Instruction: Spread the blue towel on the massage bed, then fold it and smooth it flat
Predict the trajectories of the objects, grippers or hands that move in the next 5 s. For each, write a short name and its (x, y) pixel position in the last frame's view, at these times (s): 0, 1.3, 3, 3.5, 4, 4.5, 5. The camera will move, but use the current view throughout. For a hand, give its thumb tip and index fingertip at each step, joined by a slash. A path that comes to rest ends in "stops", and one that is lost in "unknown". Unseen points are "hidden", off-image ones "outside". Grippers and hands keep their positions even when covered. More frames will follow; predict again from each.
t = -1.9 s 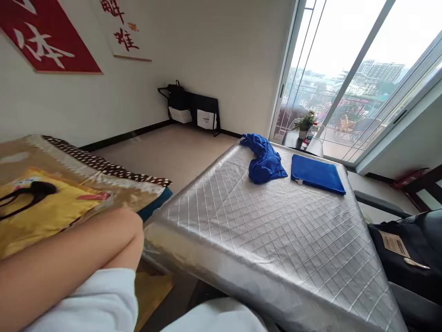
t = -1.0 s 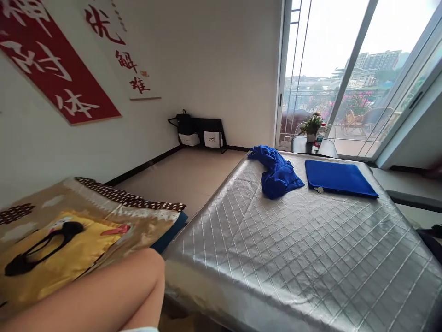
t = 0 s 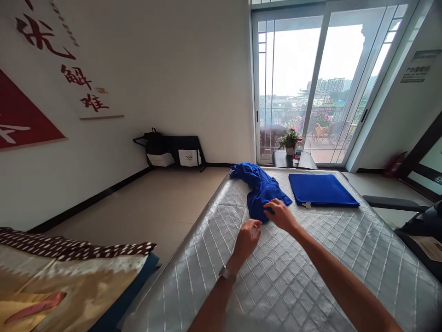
blue towel: (266, 196) (341, 264) (314, 246) (311, 266) (309, 286) (306, 277) (302, 273)
left hand: (256, 228)/(260, 226) (254, 229)/(254, 219) (182, 250)/(188, 243) unknown
right hand: (268, 211)/(266, 207) outside unknown

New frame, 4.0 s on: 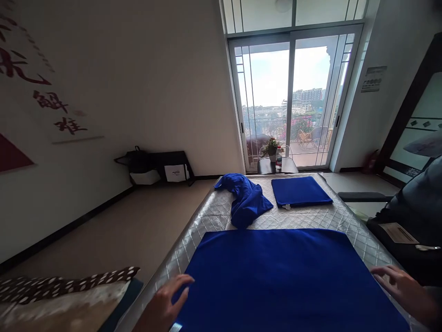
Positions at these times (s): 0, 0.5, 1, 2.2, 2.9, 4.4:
left hand: (193, 275)/(198, 272) (220, 238)/(220, 229) (219, 238)/(218, 227) (225, 242)/(226, 230) (223, 240)/(221, 231) (220, 241)/(216, 231)
right hand: (365, 267)/(359, 264) (337, 231)/(337, 232) (340, 228)/(336, 226) (324, 240)/(325, 229) (337, 241)/(338, 231) (333, 242)/(333, 230)

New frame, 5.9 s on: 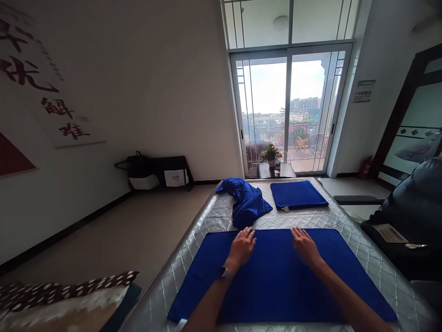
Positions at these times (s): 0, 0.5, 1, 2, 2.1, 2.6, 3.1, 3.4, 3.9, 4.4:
left hand: (254, 240)/(254, 232) (238, 245)/(238, 235) (216, 246)/(214, 236) (267, 244)/(266, 235) (260, 244)/(259, 235) (216, 245)/(214, 235) (215, 243)/(213, 234) (216, 244)/(212, 235) (244, 240)/(242, 233) (241, 243)/(242, 234)
right hand: (296, 241)/(291, 230) (303, 241)/(303, 231) (331, 241)/(332, 232) (271, 246)/(272, 235) (282, 245)/(282, 234) (328, 243)/(328, 232) (331, 238)/(329, 231) (336, 230)/(335, 231) (317, 232)/(313, 228) (290, 243)/(290, 233)

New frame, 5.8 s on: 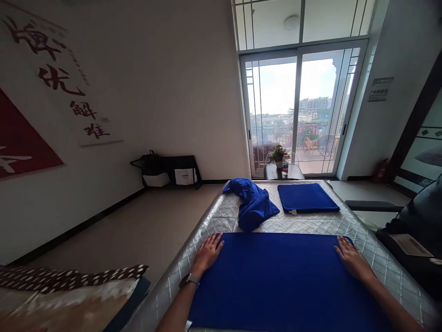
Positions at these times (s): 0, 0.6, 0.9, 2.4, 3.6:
left hand: (224, 244)/(223, 234) (274, 246)/(274, 237) (276, 248)/(275, 237) unknown

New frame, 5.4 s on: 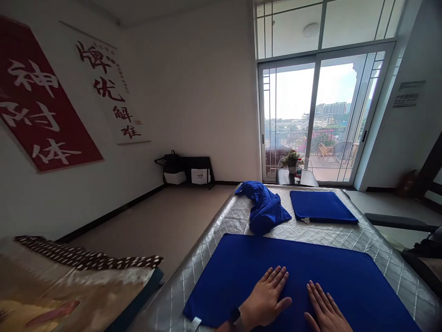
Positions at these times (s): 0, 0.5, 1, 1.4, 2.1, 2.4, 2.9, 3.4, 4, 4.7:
left hand: (290, 300)/(292, 274) (220, 287)/(218, 267) (224, 282)/(220, 264) (290, 258)/(287, 246) (234, 247)/(237, 239) (238, 242)/(232, 233) (295, 248)/(296, 246) (237, 241)/(238, 234) (236, 242)/(236, 234) (248, 238)/(240, 233)

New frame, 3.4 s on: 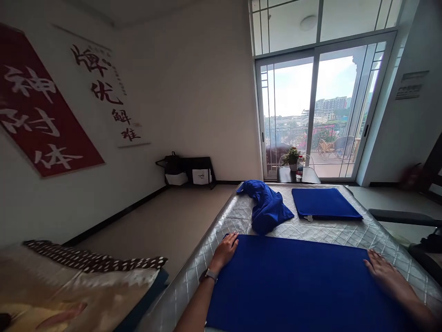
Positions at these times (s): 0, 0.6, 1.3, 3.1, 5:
left hand: (239, 241)/(240, 234) (239, 242)/(238, 234) (250, 238)/(243, 234) (231, 245)/(236, 239) (234, 249)/(239, 242)
right hand: (371, 269)/(371, 255) (283, 256)/(284, 243) (358, 262)/(359, 249) (339, 260)/(339, 248) (284, 260)/(284, 246)

